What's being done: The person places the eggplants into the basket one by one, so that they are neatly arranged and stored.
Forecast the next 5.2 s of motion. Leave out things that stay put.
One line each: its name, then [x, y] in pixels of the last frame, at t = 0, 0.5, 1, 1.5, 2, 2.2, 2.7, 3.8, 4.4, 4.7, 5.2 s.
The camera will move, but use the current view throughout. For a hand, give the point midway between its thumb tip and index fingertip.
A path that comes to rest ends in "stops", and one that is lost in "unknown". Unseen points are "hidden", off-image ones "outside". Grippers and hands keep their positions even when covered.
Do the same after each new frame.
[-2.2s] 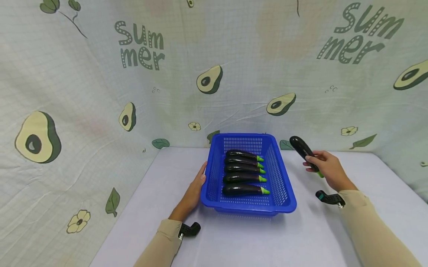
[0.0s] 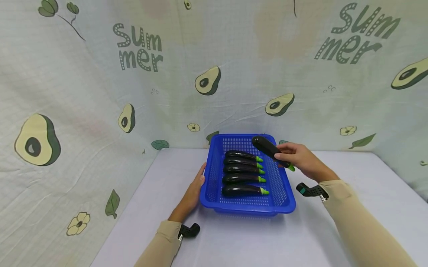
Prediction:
dark purple eggplant with green stem: [272, 151] [263, 157] [258, 161] [252, 170] [247, 176] [247, 177] [245, 182] [246, 197] [245, 199] stops
right hand: [278, 154] [269, 158] [264, 163] [256, 172] [252, 178] [251, 179] [249, 185] [249, 199] [250, 198] [250, 193] [267, 169]

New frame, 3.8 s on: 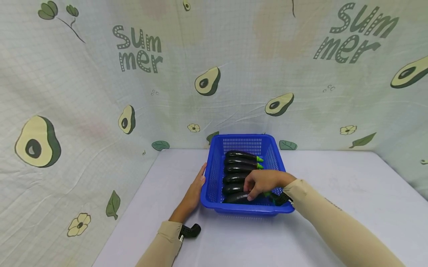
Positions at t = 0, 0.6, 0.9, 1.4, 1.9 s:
right hand: [249, 199] [250, 198] [250, 192] [267, 169] [292, 162]

